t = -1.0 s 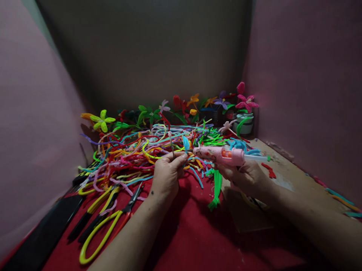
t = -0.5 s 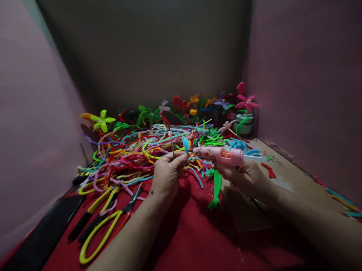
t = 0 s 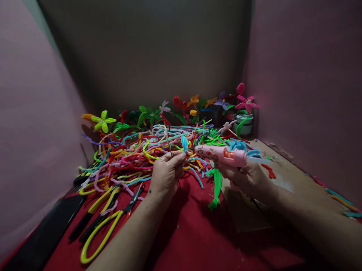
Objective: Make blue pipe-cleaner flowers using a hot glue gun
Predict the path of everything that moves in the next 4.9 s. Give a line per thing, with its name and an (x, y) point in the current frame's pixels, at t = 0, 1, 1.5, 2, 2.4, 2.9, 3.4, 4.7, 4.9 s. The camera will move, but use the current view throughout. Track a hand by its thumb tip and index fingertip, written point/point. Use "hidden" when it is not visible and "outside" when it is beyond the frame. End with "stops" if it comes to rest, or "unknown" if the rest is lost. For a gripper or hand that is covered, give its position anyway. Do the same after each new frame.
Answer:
pink hot glue gun: (226, 157) (223, 162) (227, 161) (266, 180) (306, 188) (294, 183) (303, 187) stops
thin wire stem with pink tip: (170, 151) (172, 151) (171, 152) (173, 153) (177, 154) (178, 156) (189, 164) (201, 166) (202, 166)
blue pipe-cleaner petal: (184, 143) (186, 144) (186, 144) (188, 145) (192, 146) (194, 147) (209, 150) (221, 152) (224, 155)
left hand: (186, 154)/(183, 154) (189, 155)/(185, 156) (188, 155)/(185, 156) (188, 155)/(185, 156) (192, 158)/(188, 156) (194, 158)/(190, 157) (204, 164)/(203, 165) (204, 161)/(205, 163) (205, 162)/(206, 163)
right hand: (219, 167)/(204, 151) (218, 170)/(202, 154) (218, 171)/(206, 152) (261, 190)/(255, 180) (314, 198)/(308, 190) (296, 185)/(295, 178) (214, 160)/(210, 158) (218, 156)/(217, 154) (217, 160)/(217, 157)

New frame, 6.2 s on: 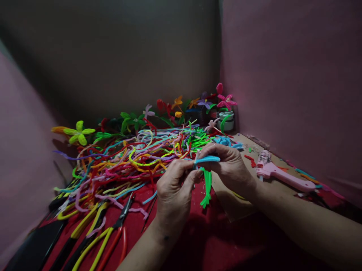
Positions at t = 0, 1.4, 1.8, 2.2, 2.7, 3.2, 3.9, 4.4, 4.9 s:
pink hot glue gun: (277, 172) (277, 172) (277, 172) (277, 172) (277, 172) (277, 172) (238, 156) (202, 142) (207, 149)
thin wire stem with pink tip: (189, 172) (181, 179) (180, 181) (177, 181) (202, 197) (197, 193) (185, 186) (161, 177) (168, 174)
blue pipe-cleaner petal: (207, 160) (169, 148) (166, 146) (166, 146) (191, 165) (194, 162) (179, 152) (146, 142) (162, 147)
blue pipe-cleaner petal: hidden hidden hidden hidden (217, 157) (213, 156) (197, 144) (161, 135) (173, 141)
left hand: (200, 173)/(200, 168) (181, 159)/(182, 161) (178, 156)/(179, 159) (177, 157)/(177, 160) (206, 177)/(208, 177) (205, 174)/(205, 177) (188, 162)/(190, 162) (158, 150)/(161, 152) (169, 153)/(171, 154)
right hand: (199, 164)/(202, 160) (235, 125)/(239, 121) (241, 142)/(235, 142) (238, 143)/(235, 144) (224, 151)/(215, 152) (256, 160)/(248, 151) unknown

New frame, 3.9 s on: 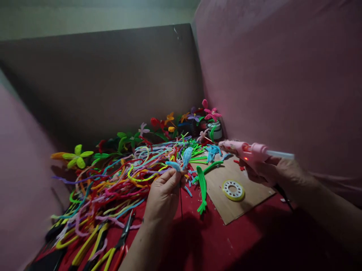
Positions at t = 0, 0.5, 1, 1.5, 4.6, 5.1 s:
pink hot glue gun: (221, 162) (189, 155) (195, 160) (195, 161) (252, 164) (260, 170)
thin wire stem with pink tip: (180, 193) (159, 189) (166, 185) (166, 185) (167, 185) (173, 187)
blue pipe-cleaner petal: (173, 165) (145, 159) (159, 162) (160, 161) (157, 159) (163, 161)
blue pipe-cleaner petal: (187, 156) (157, 152) (168, 155) (168, 155) (168, 154) (176, 155)
left hand: (181, 172)/(183, 172) (155, 165)/(158, 166) (165, 166)/(167, 167) (166, 166)/(167, 168) (167, 165)/(166, 167) (172, 168)/(172, 168)

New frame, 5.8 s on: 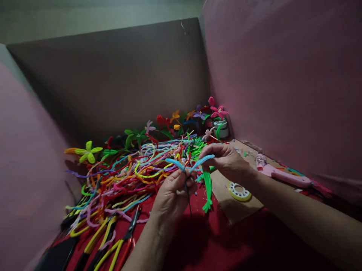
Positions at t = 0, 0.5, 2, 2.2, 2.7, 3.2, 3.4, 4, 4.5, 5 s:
thin wire stem with pink tip: (188, 192) (193, 195) (194, 189) (194, 189) (196, 189) (188, 186) (191, 184) (188, 179) (190, 180) (195, 189)
blue pipe-cleaner petal: (176, 163) (182, 166) (188, 167) (189, 167) (190, 168) (175, 164) (178, 165) (185, 166) (179, 167) (174, 164)
blue pipe-cleaner petal: (204, 160) (202, 161) (205, 165) (206, 165) (206, 167) (188, 157) (191, 157) (181, 158) (185, 159) (182, 157)
left hand: (184, 173)/(189, 173) (192, 174)/(194, 176) (196, 176)/(198, 184) (196, 176)/(198, 185) (198, 178)/(198, 187) (187, 169)/(191, 163) (190, 172)/(195, 167) (192, 174)/(193, 174) (192, 173)/(193, 177) (189, 173)/(188, 169)
right hand: (202, 160)/(203, 159) (199, 162)/(201, 164) (198, 175)/(200, 166) (198, 176)/(201, 168) (198, 177)/(203, 170) (190, 179)/(188, 181) (189, 180)/(191, 189) (193, 179)/(191, 187) (193, 180)/(194, 190) (190, 186)/(189, 192)

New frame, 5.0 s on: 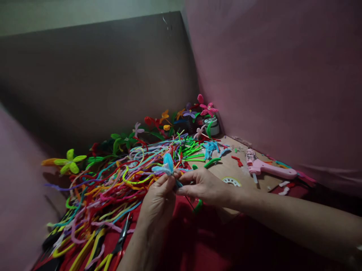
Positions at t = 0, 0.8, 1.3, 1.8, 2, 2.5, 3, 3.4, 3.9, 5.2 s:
pink hot glue gun: (265, 167) (265, 167) (265, 167) (265, 167) (258, 166) (264, 156) (234, 198) (224, 193) (224, 194) (152, 181)
thin wire stem with pink tip: (184, 193) (178, 197) (188, 202) (184, 204) (184, 203) (186, 199) (185, 198) (183, 197) (183, 196) (138, 201)
blue pipe-cleaner petal: (161, 169) (162, 164) (168, 172) (172, 169) (175, 169) (174, 168) (171, 168) (170, 167) (170, 166) (112, 170)
blue pipe-cleaner petal: (169, 161) (168, 161) (179, 165) (179, 163) (183, 164) (183, 164) (178, 163) (176, 162) (176, 162) (119, 165)
blue pipe-cleaner petal: hidden (212, 146) (190, 153) (188, 161) (192, 162) (197, 165) (191, 162) (189, 162) (189, 161) (133, 159)
left hand: (176, 177)/(177, 173) (174, 172)/(174, 174) (183, 182)/(186, 176) (183, 180)/(185, 180) (185, 180)/(188, 180) (185, 179)/(186, 178) (182, 177)/(183, 175) (180, 176)/(183, 175) (180, 175)/(182, 174) (125, 174)/(126, 175)
right hand: (179, 191)/(179, 197) (217, 141)/(218, 143) (200, 166)/(188, 158) (234, 169)/(221, 161) (263, 167)/(251, 156) (272, 163)/(265, 151) (252, 207)/(234, 188) (240, 203)/(225, 185) (236, 202)/(219, 182) (169, 186)/(159, 172)

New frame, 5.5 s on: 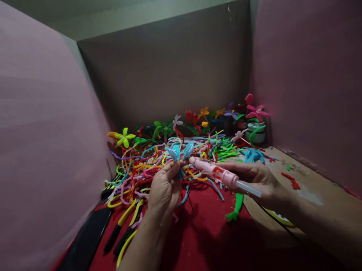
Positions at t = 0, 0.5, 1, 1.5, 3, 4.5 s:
pink hot glue gun: (219, 174) (221, 176) (219, 179) (220, 181) (220, 181) (345, 193)
thin wire stem with pink tip: (186, 188) (189, 190) (188, 190) (189, 190) (187, 191) (205, 195)
blue pipe-cleaner petal: (171, 154) (176, 156) (176, 156) (176, 156) (173, 155) (188, 161)
blue pipe-cleaner petal: (176, 151) (180, 153) (180, 153) (180, 154) (178, 154) (197, 159)
blue pipe-cleaner petal: (188, 150) (193, 152) (192, 153) (191, 153) (189, 152) (209, 158)
left hand: (180, 161)/(182, 162) (185, 165)/(185, 164) (184, 164)/(185, 164) (184, 164)/(186, 165) (181, 163)/(184, 164) (195, 172)/(197, 171)
right hand: (227, 182)/(215, 167) (229, 185)/(217, 169) (229, 188)/(217, 169) (228, 190)/(217, 170) (229, 190)/(218, 170) (261, 171)/(250, 168)

